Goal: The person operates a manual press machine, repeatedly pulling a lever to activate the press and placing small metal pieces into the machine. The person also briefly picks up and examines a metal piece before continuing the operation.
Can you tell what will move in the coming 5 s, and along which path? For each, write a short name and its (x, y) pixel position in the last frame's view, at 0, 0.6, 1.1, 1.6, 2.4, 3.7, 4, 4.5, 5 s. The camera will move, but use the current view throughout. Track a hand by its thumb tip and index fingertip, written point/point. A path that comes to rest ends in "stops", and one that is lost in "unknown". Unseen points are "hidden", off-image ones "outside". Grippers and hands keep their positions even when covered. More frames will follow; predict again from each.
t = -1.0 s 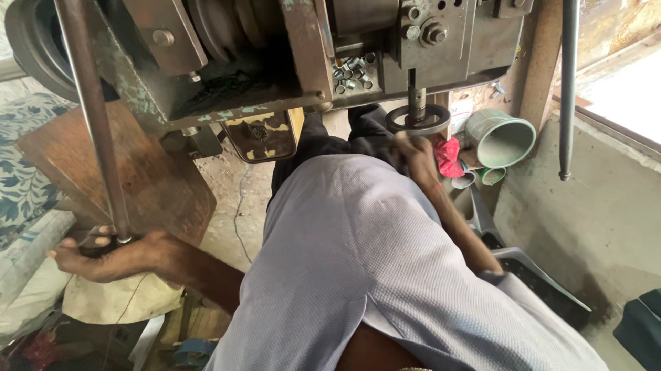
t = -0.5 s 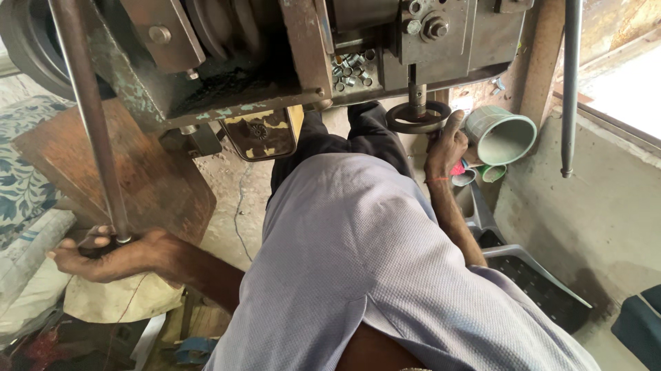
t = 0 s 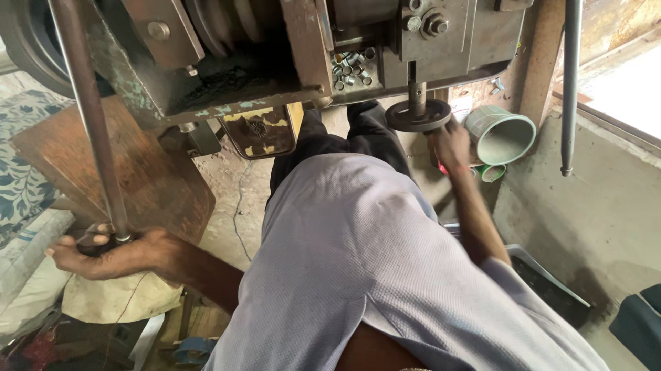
left hand: (55, 256)/(73, 243) (53, 259)/(70, 244) (55, 259)/(72, 246) (58, 261)/(73, 245) (67, 261)/(75, 246) (59, 261)/(75, 247) (60, 262)/(74, 246) (72, 266)/(75, 249) (57, 262)/(71, 247)
right hand: (431, 123)/(428, 130) (393, 127)/(395, 121) (406, 126)/(402, 140) (465, 111)/(433, 123) (395, 132)/(395, 123) (462, 112)/(430, 127) (392, 124)/(394, 126) (398, 131)/(395, 126) (426, 130)/(421, 120)

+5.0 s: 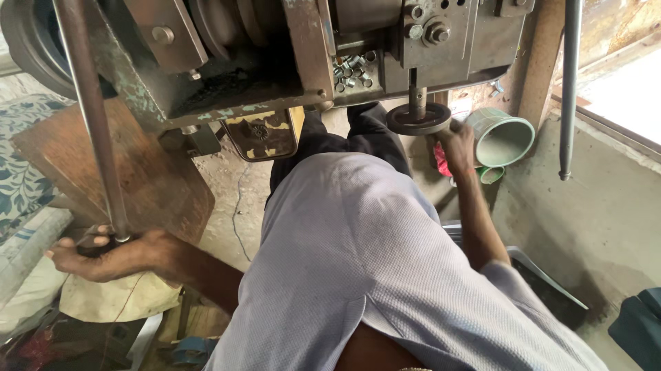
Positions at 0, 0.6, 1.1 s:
right hand: (427, 132)/(422, 122) (462, 119)/(428, 125) (394, 128)/(394, 130)

